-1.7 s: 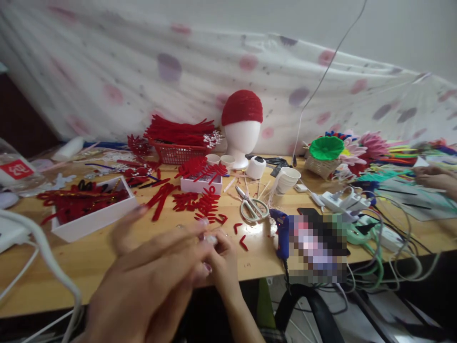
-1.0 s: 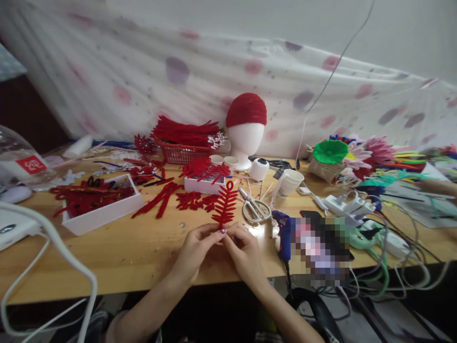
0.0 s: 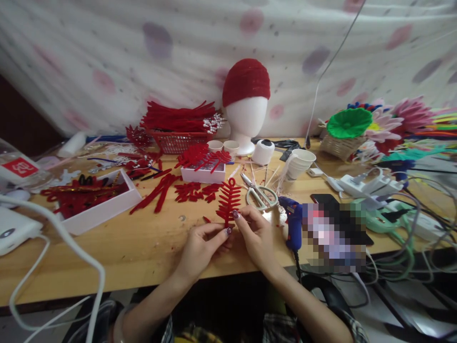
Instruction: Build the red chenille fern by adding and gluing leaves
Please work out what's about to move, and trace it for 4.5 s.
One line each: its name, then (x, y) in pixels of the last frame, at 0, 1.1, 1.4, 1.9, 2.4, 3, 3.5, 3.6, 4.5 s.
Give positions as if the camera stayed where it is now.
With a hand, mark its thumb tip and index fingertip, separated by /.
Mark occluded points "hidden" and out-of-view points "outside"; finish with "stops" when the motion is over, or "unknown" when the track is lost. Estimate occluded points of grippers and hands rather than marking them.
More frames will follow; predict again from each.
red chenille fern: (229, 202) (221, 200) (215, 198) (215, 196) (224, 203) (225, 202) (226, 200) (226, 200) (230, 198)
blue hot glue gun: (293, 219) (293, 219) (294, 214) (329, 223) (269, 234) stops
left hand: (235, 231)/(234, 230) (228, 226)/(227, 229) (224, 222)/(225, 224) (229, 227)/(229, 226) (235, 232)/(236, 242) (236, 234)/(237, 242) (235, 233)/(237, 241) (235, 233)/(236, 241) (233, 229)/(237, 240)
right hand: (237, 213)/(236, 222) (294, 235)/(301, 243) (283, 211)/(288, 228) (315, 217)/(300, 230) (263, 239)/(269, 250) (258, 238)/(267, 252) (259, 241)/(269, 251) stops

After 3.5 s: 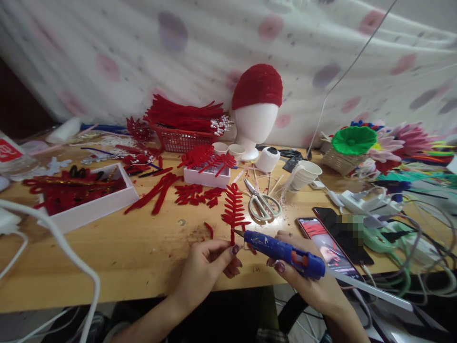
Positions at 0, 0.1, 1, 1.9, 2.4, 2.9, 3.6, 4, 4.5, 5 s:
red chenille fern: (233, 209) (233, 209) (238, 207) (234, 205) (229, 202) (210, 199) (203, 209) (188, 224) (179, 235) (179, 229)
blue hot glue gun: (284, 253) (285, 254) (283, 254) (307, 224) (308, 235) stops
V-shaped red chenille leaf: (252, 250) (252, 250) (252, 250) (252, 250) (252, 250) (242, 248) (233, 260) (227, 270) (230, 264) (227, 259)
left hand: (243, 247)/(242, 254) (243, 246)/(242, 255) (241, 242)/(243, 253) (238, 245)/(238, 251) (234, 241)/(232, 247) (229, 237)/(226, 240) (234, 244)/(230, 248) (235, 248)/(230, 251) (232, 244)/(225, 240) (228, 239)/(223, 241)
right hand: (271, 258)/(277, 268) (270, 259)/(277, 268) (272, 259)/(278, 267) (292, 216)/(292, 228) (304, 267)/(300, 276) (249, 250)/(243, 254) (239, 259)/(234, 266) (233, 264)/(230, 264) (235, 258)/(229, 264) (240, 255)/(236, 253)

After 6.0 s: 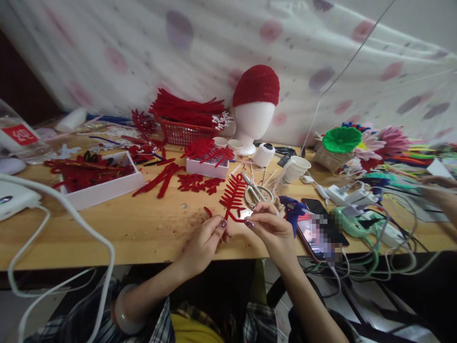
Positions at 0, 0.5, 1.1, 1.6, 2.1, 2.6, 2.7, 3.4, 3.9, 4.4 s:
red chenille fern: (234, 194) (240, 199) (242, 200) (238, 197) (241, 199) stops

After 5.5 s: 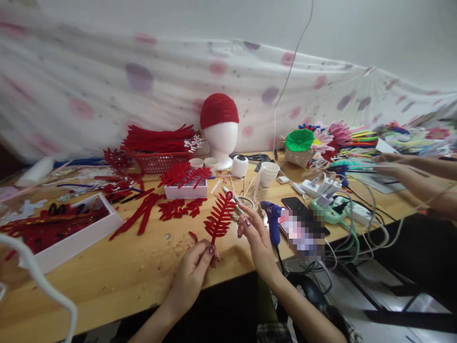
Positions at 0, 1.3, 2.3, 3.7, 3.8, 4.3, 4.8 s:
red chenille fern: (221, 216) (221, 216) (220, 215) (201, 211) (199, 212) (199, 212) (207, 212)
blue hot glue gun: (273, 218) (273, 218) (273, 218) (272, 213) (271, 213) (272, 213) (246, 238)
V-shaped red chenille leaf: (215, 233) (215, 233) (214, 233) (202, 224) (201, 225) (200, 225) (206, 226)
left hand: (214, 246)/(216, 261) (215, 247)/(217, 262) (214, 246)/(217, 260) (203, 238)/(209, 251) (204, 239)/(208, 252) (205, 240)/(209, 251) (208, 241)/(212, 255)
right hand: (245, 220)/(238, 206) (247, 221)/(237, 215) (247, 222)/(231, 229) (263, 213)/(269, 222) (263, 213)/(268, 222) (262, 213)/(268, 224) (235, 245)/(242, 254)

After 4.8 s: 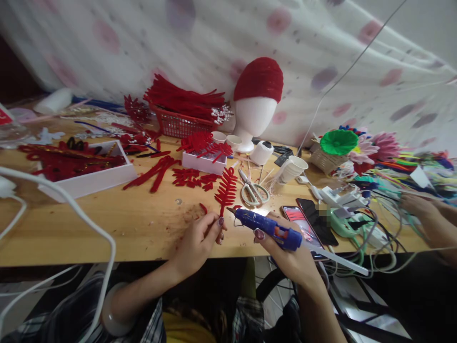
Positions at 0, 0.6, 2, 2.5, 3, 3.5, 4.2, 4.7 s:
red chenille fern: (227, 190) (228, 191) (220, 185) (211, 182) (201, 178) (205, 177) (215, 185) hidden
blue hot glue gun: (268, 228) (266, 229) (290, 206) (288, 212) stops
V-shaped red chenille leaf: (224, 203) (225, 204) (218, 200) (210, 196) (201, 192) (205, 194) (214, 198) hidden
V-shaped red chenille leaf: hidden hidden hidden (225, 199) (220, 198) (225, 201) (222, 218) (220, 216)
left hand: (224, 219)/(224, 232) (225, 220)/(224, 235) (219, 216)/(222, 226) (213, 212)/(216, 222) (207, 208)/(209, 219) (210, 211)/(214, 221) (216, 216)/(223, 222) unknown
right hand: (254, 231)/(256, 240) (250, 230)/(258, 241) (279, 197)/(277, 207) (301, 234)/(305, 240) (226, 195)/(226, 196) (230, 194)/(230, 189) (227, 212)/(231, 222) (228, 212)/(227, 225)

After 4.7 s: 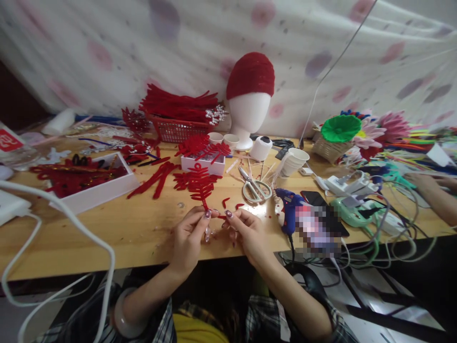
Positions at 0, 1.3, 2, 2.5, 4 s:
red chenille fern: hidden (230, 192) (231, 192) (232, 191) (196, 155)
V-shaped red chenille leaf: hidden (226, 206) (227, 206) (227, 205) (192, 172)
V-shaped red chenille leaf: (219, 216) (229, 213) (228, 213) (228, 212) (193, 178)
right hand: (227, 211)/(228, 225) (239, 209)/(237, 216) (237, 209)/(235, 214) (237, 210)/(235, 213) (242, 207)/(256, 225)

